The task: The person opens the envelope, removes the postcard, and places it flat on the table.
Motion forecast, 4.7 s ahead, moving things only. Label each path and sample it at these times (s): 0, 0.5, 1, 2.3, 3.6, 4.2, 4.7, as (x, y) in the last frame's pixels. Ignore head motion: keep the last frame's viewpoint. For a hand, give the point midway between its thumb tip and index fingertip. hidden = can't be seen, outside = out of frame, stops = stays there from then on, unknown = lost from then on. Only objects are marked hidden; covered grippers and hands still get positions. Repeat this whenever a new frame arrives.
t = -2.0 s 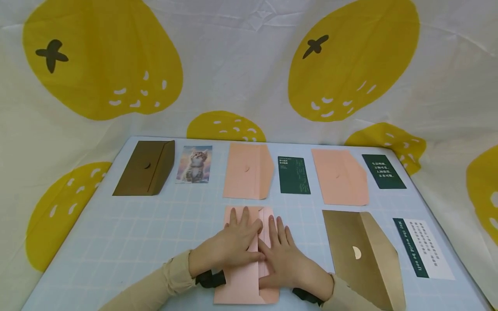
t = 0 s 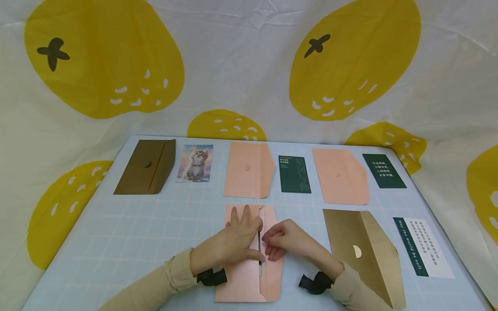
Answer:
right hand: (263, 246) (261, 248) (260, 250) (263, 246) (261, 252) (273, 249) (271, 225)

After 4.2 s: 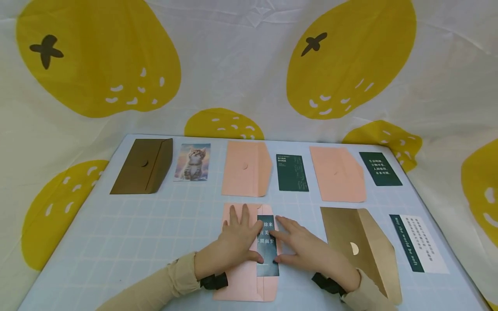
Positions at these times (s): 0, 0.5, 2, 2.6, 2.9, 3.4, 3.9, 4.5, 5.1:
pink envelope: (246, 251) (245, 251) (246, 252) (244, 252) (241, 253) (237, 253) (233, 253) stops
teal postcard with white text: (266, 245) (267, 246) (267, 247) (268, 248) (269, 248) (283, 247) (296, 246) stops
left hand: (260, 247) (260, 246) (260, 248) (258, 250) (254, 251) (248, 251) (243, 251) (250, 253) unknown
right hand: (271, 247) (269, 223) (271, 231) (275, 232) (278, 233) (295, 232) (307, 232) (298, 240) (291, 256)

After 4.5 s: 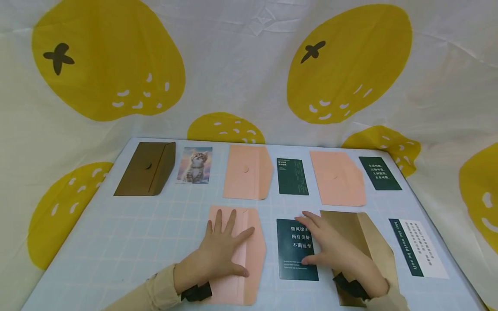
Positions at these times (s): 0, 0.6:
right hand: (298, 242) (290, 257)

